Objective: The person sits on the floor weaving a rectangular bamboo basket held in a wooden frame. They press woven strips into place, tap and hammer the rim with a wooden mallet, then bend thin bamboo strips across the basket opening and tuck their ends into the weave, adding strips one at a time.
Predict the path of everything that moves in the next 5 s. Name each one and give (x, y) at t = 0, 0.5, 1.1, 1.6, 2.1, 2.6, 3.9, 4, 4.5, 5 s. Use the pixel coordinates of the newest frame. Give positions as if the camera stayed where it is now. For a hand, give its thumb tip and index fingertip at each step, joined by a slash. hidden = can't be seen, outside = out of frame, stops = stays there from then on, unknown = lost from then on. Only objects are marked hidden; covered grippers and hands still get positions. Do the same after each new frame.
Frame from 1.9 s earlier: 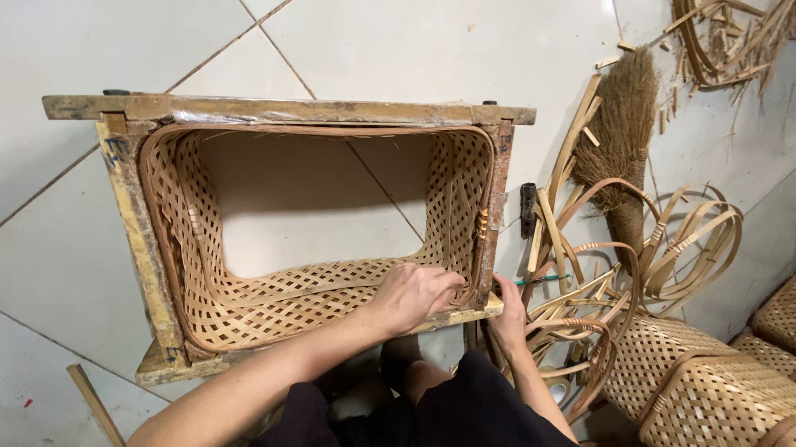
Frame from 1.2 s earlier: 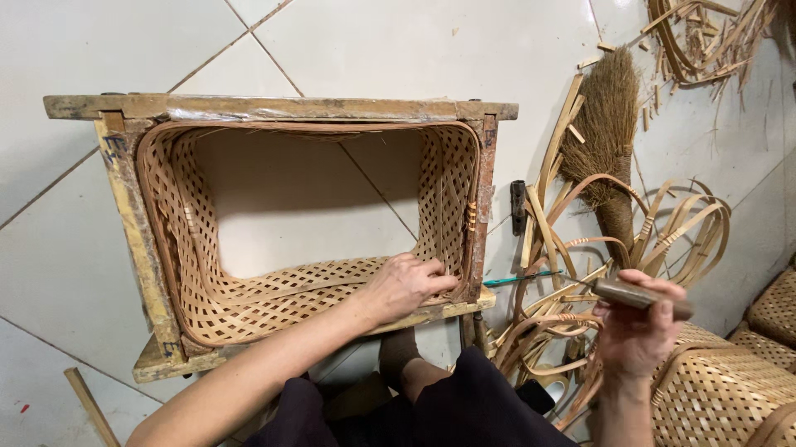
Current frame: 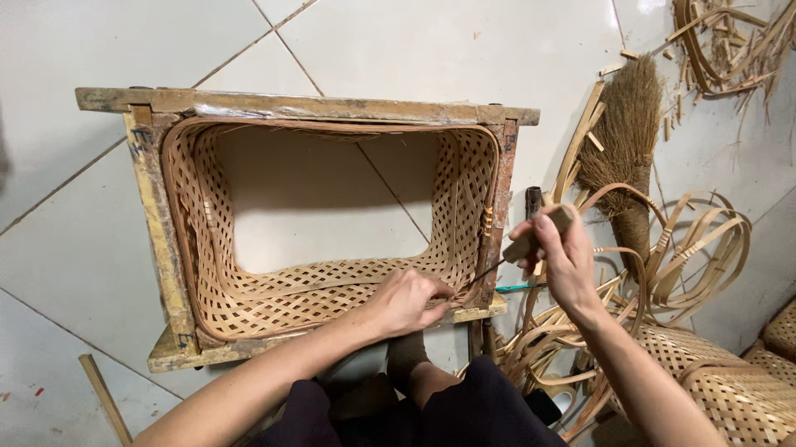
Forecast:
woven bamboo basket in wooden frame: (330, 226) (330, 226) (330, 226) (330, 226) (330, 226) (330, 226) (341, 233) (334, 237) (358, 218) (358, 218)
wooden-handled awl: (529, 240) (512, 229) (540, 288) (498, 348) (516, 372) (604, 319) hidden hidden hidden hidden
thin bamboo rim hoop: (700, 255) (700, 255) (700, 255) (700, 255) (700, 255) (700, 255) (700, 255) (700, 255) (700, 255) (698, 275)
left hand: (436, 296)/(447, 291) (441, 293)/(442, 291) (449, 290)/(435, 296) (450, 296)/(444, 295) (441, 330)/(451, 291) (430, 319)/(452, 288) (331, 135)/(330, 123) (325, 140)/(328, 126) (265, 189)/(273, 168) (319, 280)/(331, 273)
right hand: (545, 217)/(538, 222) (522, 205)/(519, 212) (536, 286)/(540, 266) (475, 359)/(500, 330) (500, 388)/(516, 365) (589, 305)/(599, 300) (473, 210)/(474, 199) (481, 194)/(485, 185) (625, 290)/(635, 286) (653, 284)/(653, 289)

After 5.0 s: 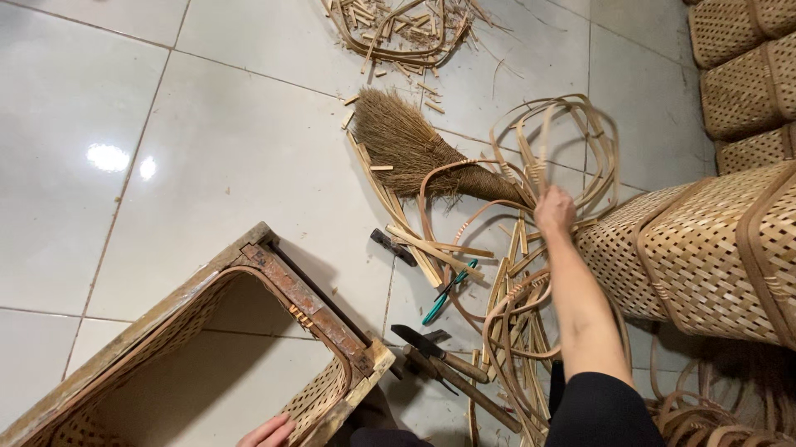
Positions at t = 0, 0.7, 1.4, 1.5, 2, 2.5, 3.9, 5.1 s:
thin bamboo rim hoop: (560, 155) (197, 247) (228, 335) (222, 336) (194, 339) (202, 348) (202, 360) (207, 363)
left hand: (289, 426)/(296, 410) (195, 414)/(196, 382) outside outside outside outside outside outside
right hand: (541, 190)/(546, 192) (277, 401)/(233, 400) (314, 395)/(252, 422) (305, 403)/(244, 430) (258, 413)/(230, 442) outside (299, 242)/(307, 240) (385, 337)/(358, 329)

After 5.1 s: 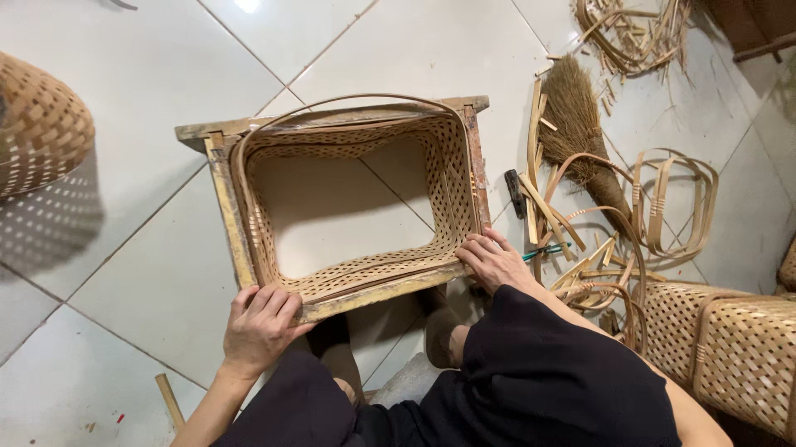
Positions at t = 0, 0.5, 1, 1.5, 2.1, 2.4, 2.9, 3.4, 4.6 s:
thin bamboo rim hoop: (354, 196) (355, 190) (359, 187) (357, 200) (358, 207) (357, 216) (360, 221) (361, 221) (366, 217)
left hand: (312, 323)/(294, 300) (320, 314)/(294, 291) (322, 308)/(300, 283) (324, 322)/(303, 298) (328, 324)/(299, 303) (318, 322)/(293, 305) (247, 218)/(215, 225) (271, 206)/(250, 173) (356, 189)/(363, 180)
right hand: (476, 267)/(460, 247) (469, 262)/(460, 245) (467, 256)/(463, 243) (447, 261)/(451, 251) (350, 114)/(329, 94) (346, 145)/(333, 137) (357, 181)/(349, 173) (357, 181)/(352, 173) (252, 241)/(255, 211)

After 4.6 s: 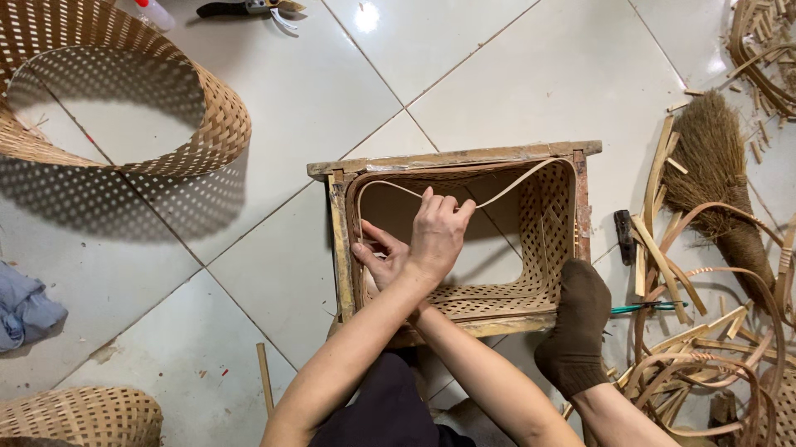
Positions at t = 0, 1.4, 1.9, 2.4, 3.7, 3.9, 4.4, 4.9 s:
thin bamboo rim hoop: (463, 242) (444, 245) (438, 243) (435, 245) (444, 255) (447, 258) stops
left hand: (459, 213)/(467, 206) (466, 193)/(468, 192) (467, 215)/(470, 210) (466, 201)/(465, 205) (479, 206)/(452, 150) (477, 205)/(449, 156) (484, 203)/(452, 154) (483, 194)/(453, 162)
right hand: (354, 248)/(360, 221) (560, 240)/(582, 228) (563, 231)/(570, 220) (571, 218)/(580, 221) (433, 342)/(439, 329) (420, 318)/(419, 313) (427, 336)/(437, 325) (423, 323)/(428, 311)

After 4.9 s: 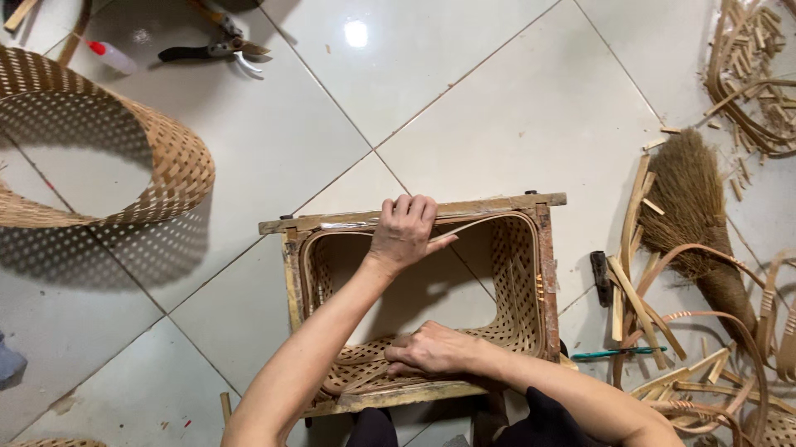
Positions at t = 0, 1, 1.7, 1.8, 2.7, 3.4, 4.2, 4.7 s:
thin bamboo rim hoop: (423, 304) (378, 302) (384, 304) (388, 305) (405, 299) (403, 302) (405, 302) (420, 296)
dark-bladed knife with wooden handle: hidden (568, 407) (590, 379) (611, 377) (586, 423) (573, 429) (586, 415) (605, 368)
left hand: (454, 238)/(423, 207) (412, 404)/(414, 389) (417, 400)/(419, 385) (420, 399)/(422, 385) (430, 386)/(427, 377) (432, 394)/(435, 378) (438, 407)/(433, 376) (359, 370)/(361, 344)
right hand: (392, 375)/(400, 358) (594, 359)/(594, 354) (576, 368)/(585, 366) (595, 371)/(600, 355) (499, 404)/(474, 361) (493, 409)/(476, 372) (495, 403)/(473, 371) (590, 340)/(572, 309)

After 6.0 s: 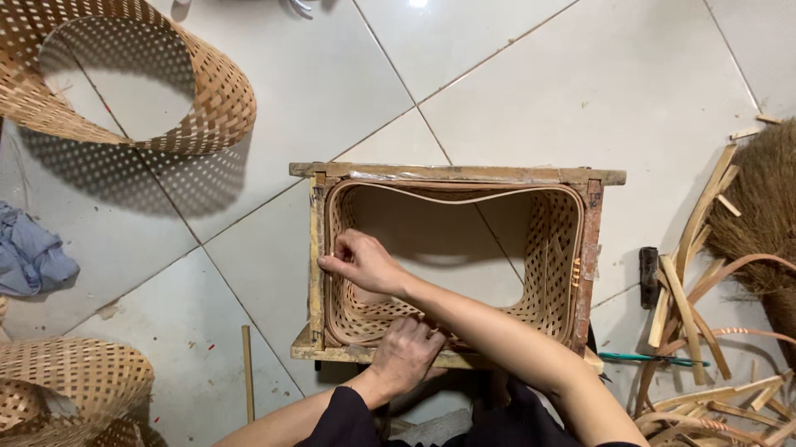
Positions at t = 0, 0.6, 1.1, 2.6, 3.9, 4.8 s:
woven bamboo basket in wooden frame: (454, 264) (454, 264) (454, 264) (454, 264) (454, 264) (431, 209)
thin bamboo rim hoop: (454, 264) (456, 262) (453, 263) (453, 277) (534, 347) (534, 347)
long flat bamboo strip: (696, 217) (696, 217) (696, 217) (696, 217) (685, 251) outside
left hand: (441, 373)/(439, 333) (447, 370)/(449, 325) (450, 372)/(451, 329) (483, 213)/(451, 175) (421, 380)/(472, 346) (489, 301)/(491, 270)
right hand: (319, 262)/(345, 263) (330, 264)/(351, 263) (329, 259)/(347, 259) (325, 271)/(339, 261) (690, 313)/(695, 306) outside

